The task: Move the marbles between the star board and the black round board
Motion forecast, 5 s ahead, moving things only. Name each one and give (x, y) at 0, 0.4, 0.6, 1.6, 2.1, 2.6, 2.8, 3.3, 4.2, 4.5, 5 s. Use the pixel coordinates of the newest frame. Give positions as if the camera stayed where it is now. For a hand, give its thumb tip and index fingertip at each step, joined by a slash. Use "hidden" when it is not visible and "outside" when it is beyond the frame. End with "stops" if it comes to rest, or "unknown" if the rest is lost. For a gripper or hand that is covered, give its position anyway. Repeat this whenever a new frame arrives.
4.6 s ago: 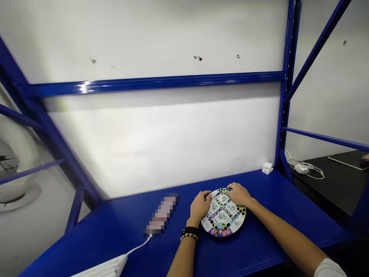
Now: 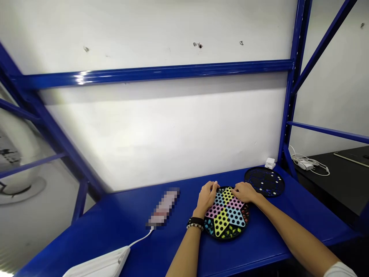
right hand: (230, 189)/(238, 198) (234, 185)/(241, 196) (234, 185)/(242, 195) (231, 189)/(235, 193) (239, 177)/(244, 185) (239, 181)/(242, 182) (229, 194)/(228, 189) (228, 196)/(233, 190) (226, 200)/(227, 191) (226, 196)/(229, 192) (228, 189)/(232, 196)

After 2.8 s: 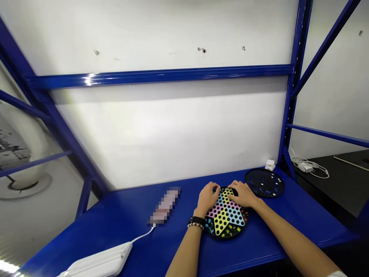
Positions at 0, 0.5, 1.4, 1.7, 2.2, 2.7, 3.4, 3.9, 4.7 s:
colorful star checkers board: (225, 211) (227, 213) (229, 216) (229, 215) (229, 215) (229, 216) (230, 217) (229, 216) (233, 208)
right hand: (229, 194)/(228, 189) (228, 196)/(233, 191) (226, 200)/(227, 191) (226, 197)/(229, 192) (228, 190)/(232, 196) (227, 190)/(235, 198) (241, 177)/(244, 187) (233, 188)/(235, 187) (229, 190)/(235, 188)

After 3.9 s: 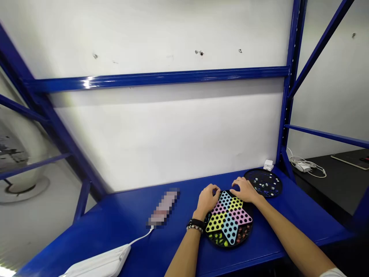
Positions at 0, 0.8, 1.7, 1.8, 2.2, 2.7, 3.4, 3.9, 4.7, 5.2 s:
colorful star checkers board: (228, 217) (232, 209) (230, 212) (230, 211) (232, 207) stops
left hand: (219, 188)/(220, 192) (217, 193)/(220, 190) (218, 193)/(218, 193) (218, 193)/(217, 193) (220, 193)/(220, 193) (221, 194)/(220, 192) (221, 192)/(221, 196) (221, 192)/(220, 192) (220, 192)/(217, 201) (217, 189)/(215, 198)
right hand: (232, 188)/(234, 187) (228, 190)/(234, 189) (222, 200)/(223, 193) (222, 199)/(223, 193) (225, 196)/(227, 189) stops

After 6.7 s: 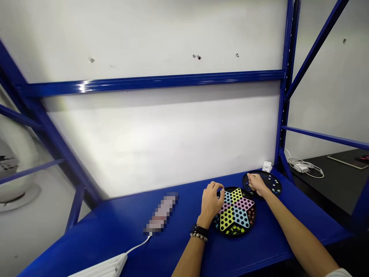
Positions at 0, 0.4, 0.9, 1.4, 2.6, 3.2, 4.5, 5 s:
left hand: (222, 189)/(224, 190) (223, 191)/(225, 192) (223, 191)/(225, 194) (223, 191)/(225, 194) (216, 196)/(216, 202) (210, 195)/(214, 196) (216, 197)/(215, 205) (212, 191)/(211, 202)
right hand: (246, 173)/(250, 180) (250, 179)/(251, 181) (246, 198)/(245, 201) (254, 200)/(249, 203) (237, 192)/(237, 187) (234, 194)/(241, 192) (235, 190)/(243, 193) (234, 188)/(241, 192)

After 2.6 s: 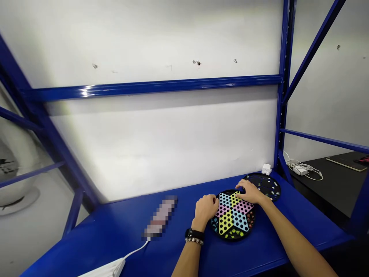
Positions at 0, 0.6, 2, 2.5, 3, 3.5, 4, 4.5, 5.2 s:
handful of blue marbles: hidden hidden hidden hidden (229, 196) (240, 192) (238, 193) (231, 204) hidden
left hand: (215, 199)/(216, 205) (210, 197)/(213, 198) (216, 200)/(215, 208) (212, 194)/(210, 205) (232, 191)/(232, 197) (215, 199)/(212, 206) (214, 194)/(211, 210) (227, 189)/(227, 199) (221, 191)/(221, 197)
right hand: (236, 195)/(236, 190) (234, 197)/(240, 195) (235, 193)/(243, 195) (234, 191)/(241, 195) (227, 186)/(227, 201) (234, 182)/(239, 190) (233, 182)/(236, 191) (225, 187)/(226, 202) (242, 185)/(244, 187)

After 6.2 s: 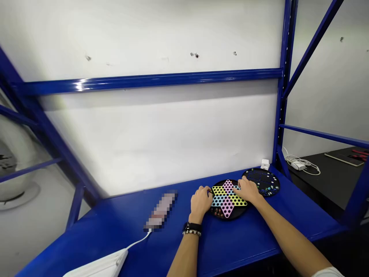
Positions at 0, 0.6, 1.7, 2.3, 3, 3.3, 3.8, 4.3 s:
left hand: (208, 193)/(210, 192) (213, 191)/(211, 192) (211, 192)/(210, 200) (216, 183)/(216, 192) (219, 187)/(219, 183) (213, 187)/(215, 185) (209, 188)/(211, 189) (207, 193)/(207, 191)
right hand: (234, 187)/(240, 189) (234, 189)/(240, 189) (234, 190)/(240, 190) (225, 181)/(226, 193) (245, 173)/(250, 181) (245, 178)/(248, 181) (227, 196)/(233, 192) (226, 195)/(230, 193)

